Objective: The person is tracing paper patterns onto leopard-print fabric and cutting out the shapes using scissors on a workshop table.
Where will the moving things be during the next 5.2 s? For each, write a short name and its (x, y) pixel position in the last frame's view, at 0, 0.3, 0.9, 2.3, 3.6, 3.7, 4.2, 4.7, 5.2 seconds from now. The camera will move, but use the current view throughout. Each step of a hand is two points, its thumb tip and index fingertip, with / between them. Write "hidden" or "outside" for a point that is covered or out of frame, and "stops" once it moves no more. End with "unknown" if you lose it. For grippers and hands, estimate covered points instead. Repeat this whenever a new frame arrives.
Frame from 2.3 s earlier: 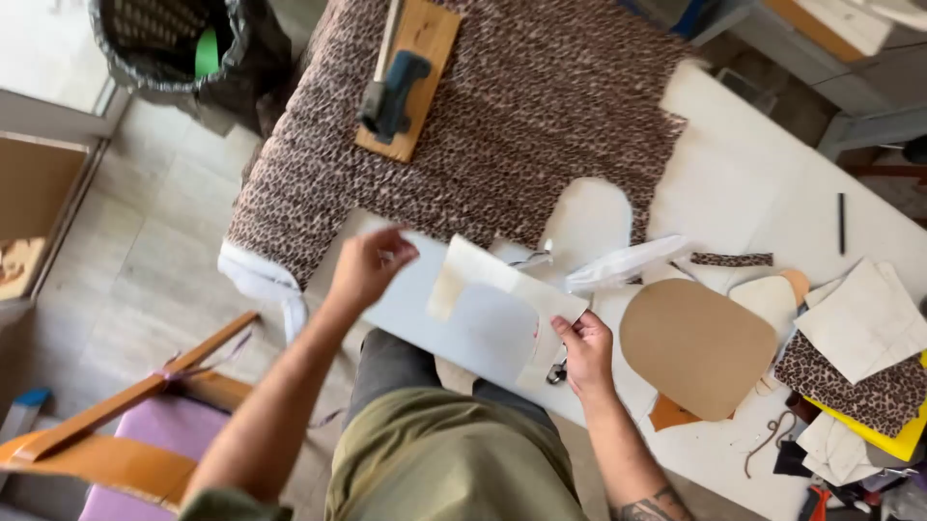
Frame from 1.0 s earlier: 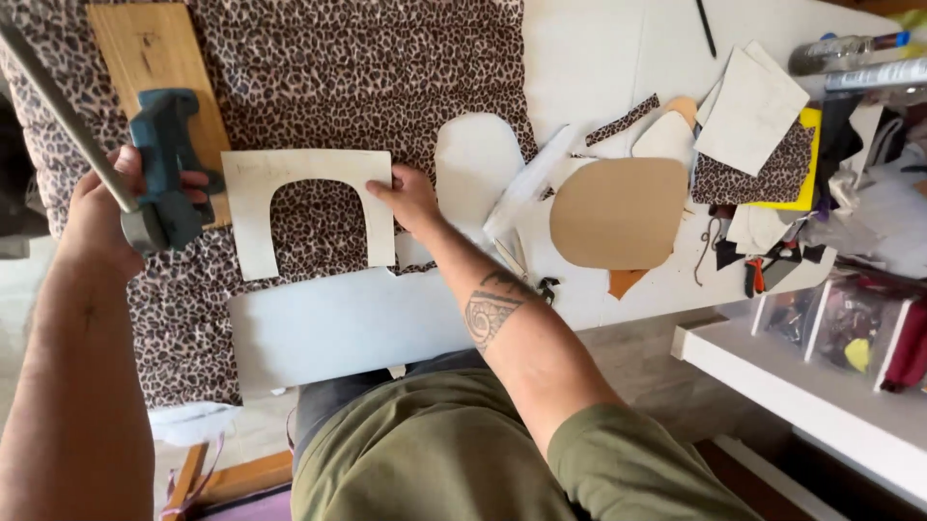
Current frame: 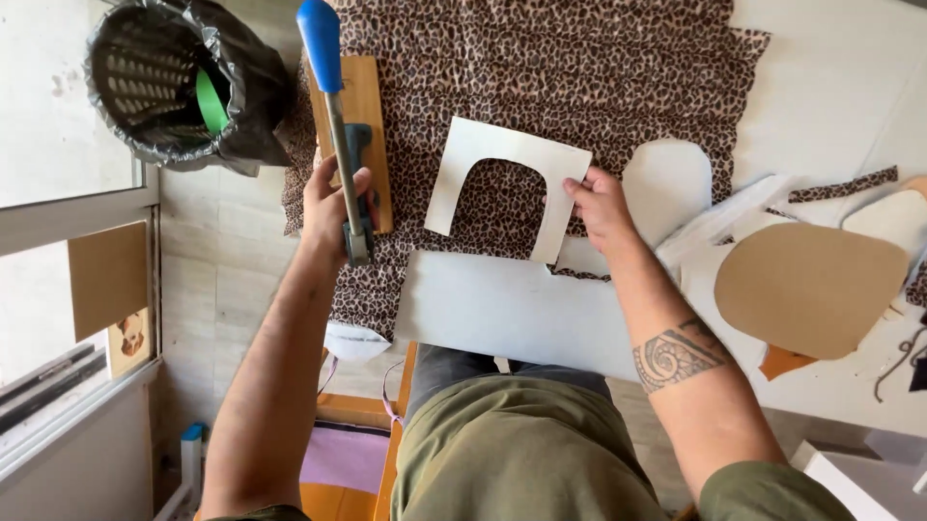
U-shaped white paper pattern: (513, 146) (480, 153) (483, 153) (545, 232) stops
hand press on wooden base: (352, 174) (347, 178) (348, 177) (459, 176) (438, 168) stops
large leopard-print fabric sheet: (521, 80) (521, 80) (521, 80) (554, 146) (576, 165) stops
white batting strip: (720, 220) (720, 220) (720, 220) (720, 220) (720, 220) (720, 220) (812, 263) (637, 342) (625, 365)
left hand: (365, 169)/(354, 155) (361, 171)/(354, 165) (357, 174)/(352, 164) (471, 187)/(465, 174) (595, 340)/(591, 310) (678, 330)/(676, 293) (785, 285)/(808, 278) (626, 385)/(620, 360) (600, 385)/(604, 368)
right hand: (557, 181)/(557, 172) (538, 180)/(539, 170) (546, 185)/(571, 151) (571, 348)/(599, 301) (719, 399)/(718, 401) (740, 409)/(738, 409) (746, 406)/(743, 402) (731, 368)/(731, 355) (675, 366)/(687, 333)

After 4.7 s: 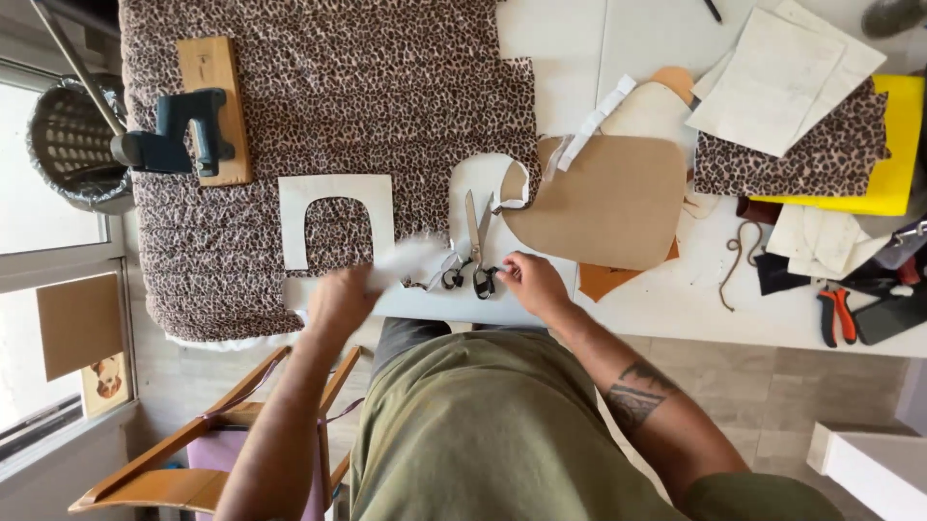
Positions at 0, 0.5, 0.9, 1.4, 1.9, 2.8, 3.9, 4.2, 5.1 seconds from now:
black-handled metal scissors: (475, 256) (476, 252) (486, 260) (499, 287) (446, 296) (510, 279) stops
white batting strip: (406, 262) (462, 308) (461, 346) (451, 337) (431, 321) (483, 209) (542, 110) stops
left hand: (379, 296)/(372, 274) (423, 326)/(428, 311) (412, 348)/(431, 329) (411, 358)/(417, 336) (418, 346)/(413, 342) (483, 228)/(469, 194) (418, 325)/(414, 305) (394, 334)/(394, 315) (367, 325)/(366, 315)
right hand: (503, 275)/(505, 265) (476, 292)/(486, 258) (485, 297)/(497, 268) (503, 325)/(515, 300) (460, 326)/(473, 302) (524, 304)/(523, 288) (691, 280)/(694, 280) (685, 266)/(691, 257) (693, 275)/(703, 264)

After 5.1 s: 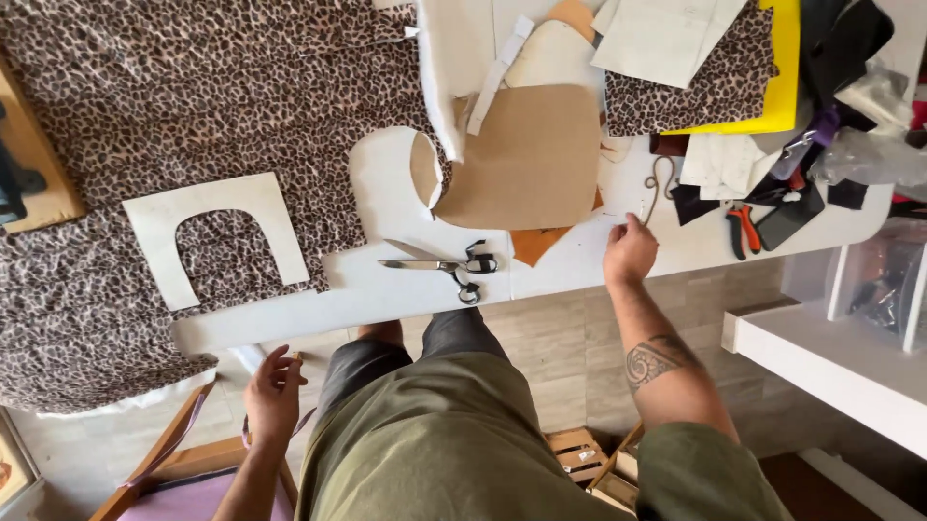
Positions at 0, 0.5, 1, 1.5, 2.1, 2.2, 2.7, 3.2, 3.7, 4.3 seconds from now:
left hand: (294, 363)/(290, 350) (331, 348)/(327, 331) (343, 347)/(336, 331) (334, 351)/(322, 335) (294, 323)/(288, 325) (285, 312)/(285, 319) (281, 302)/(284, 305) (314, 306)/(319, 329) (344, 311)/(322, 342) (345, 315)/(328, 347)
right hand: (620, 227)/(628, 213) (615, 232)/(608, 224) (606, 223)/(608, 213) (608, 216)/(610, 207) (579, 209)/(578, 207) (514, 229)/(512, 226) (346, 282)/(356, 284) (494, 262)/(493, 258) (613, 236)/(614, 239) (665, 168)/(669, 166)

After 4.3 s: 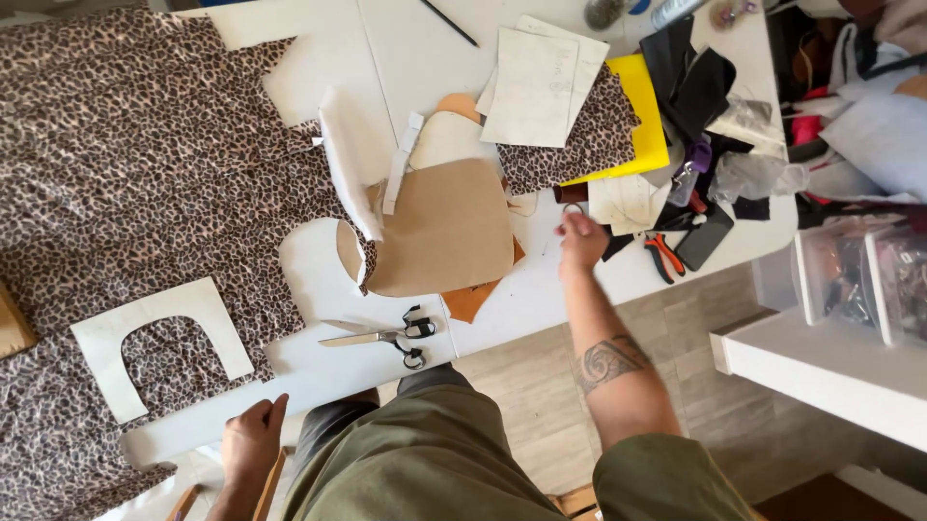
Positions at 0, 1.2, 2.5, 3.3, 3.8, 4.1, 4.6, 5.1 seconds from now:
rectangular leopard-print fabric piece: (577, 149) (618, 213) (597, 237) (587, 160) (580, 153) stops
rectangular paper pattern sheets: (540, 85) (540, 85) (540, 85) (540, 85) (533, 85) (555, 72) (442, 66) (405, 111)
small rounded paper pattern: hidden hidden hidden hidden hidden hidden (542, 81) (524, 85)
left hand: (284, 400)/(267, 436) (290, 394)/(282, 427) (258, 377)/(225, 367) (267, 410)/(241, 398) (266, 422)/(241, 412) (271, 420)/(250, 410) (277, 394)/(258, 379) (274, 422)/(255, 411)
right hand: (564, 216)/(567, 213) (651, 221)/(648, 200) (632, 236)/(625, 231) (604, 182)/(609, 177) (559, 107)/(574, 99) (581, 95)/(583, 88) (471, 107)/(490, 112) (539, 99)/(581, 71)

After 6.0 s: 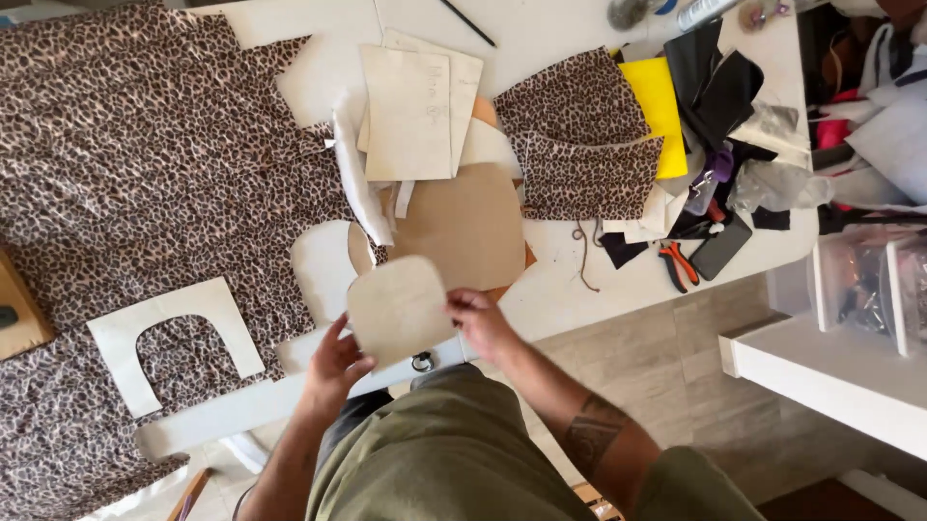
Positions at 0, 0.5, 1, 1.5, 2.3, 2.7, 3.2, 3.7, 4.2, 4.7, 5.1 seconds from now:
rectangular leopard-print fabric piece: (587, 178) (582, 180) (562, 260) (552, 170) (533, 163) (521, 228) (577, 164) (577, 164) (575, 158) (509, 103) (553, 151)
rectangular leopard-print fabric piece: (571, 98) (571, 98) (571, 98) (571, 98) (577, 81) (603, 123) (603, 123) (603, 123) (588, 121) (551, 94) (580, 120)
small rounded paper pattern: (398, 310) (334, 365) (338, 368) (354, 351) (351, 355) (350, 362) (353, 362) (379, 357) (353, 368) (364, 359) (355, 370)
left hand: (376, 364)/(346, 316) (323, 386)/(305, 381) (330, 389)/(313, 385) (341, 373)/(322, 367) (338, 374)/(317, 368) (338, 381)/(316, 376) (342, 382)/(321, 380) (364, 373)/(350, 367) (339, 388)/(328, 389) (350, 377)/(339, 375) (342, 388)/(327, 390)
right hand: (443, 305)/(445, 296) (578, 178)/(599, 127) (583, 267)/(598, 259) (562, 159)/(566, 164) (562, 157)/(558, 166) (528, 226)/(533, 240) (561, 191)/(569, 197) (476, 262)/(462, 260) (581, 189)/(577, 176) (515, 139)/(528, 142) (580, 157)/(582, 164)

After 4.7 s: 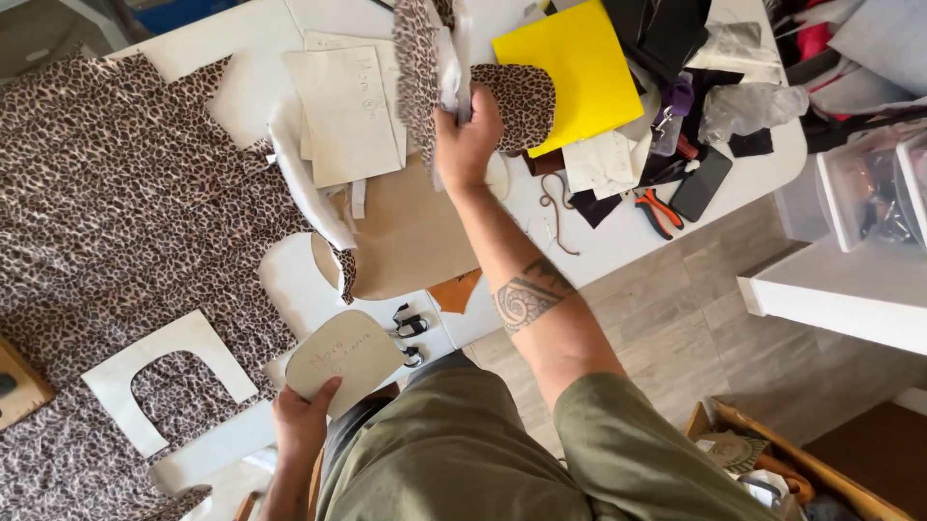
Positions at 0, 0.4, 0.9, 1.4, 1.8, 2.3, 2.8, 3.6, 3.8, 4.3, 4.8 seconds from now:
rectangular leopard-print fabric piece: (424, 72) (500, 116) (417, 89) (524, 68) (493, 165) (532, 105) (501, 148) stops
rectangular leopard-print fabric piece: (446, 51) (512, 77) (423, 67) (530, 35) (501, 125) (521, 53) (504, 70) stops
small rounded paper pattern: (343, 360) (339, 373) (345, 360) (348, 369) (350, 367) (347, 369) (372, 353) (359, 320) (412, 266) (507, 196) (503, 169)
left hand: (337, 381)/(327, 381) (332, 392)/(319, 397) (339, 382)/(329, 382) (340, 388)/(329, 387) (344, 386)/(331, 382) (340, 388)/(328, 390) (372, 365)/(354, 364) (286, 409)/(238, 381) (291, 404)/(246, 378) stops
right hand: (445, 109)/(456, 109) (532, 117)/(534, 123) (445, 150)/(453, 131) (549, 84)/(566, 98) (484, 212)/(524, 173) (564, 149)/(584, 141) (397, 336)/(401, 306) (392, 296)/(395, 282) (450, 250)/(456, 235) (549, 197)/(552, 193) (424, 346)/(414, 316)

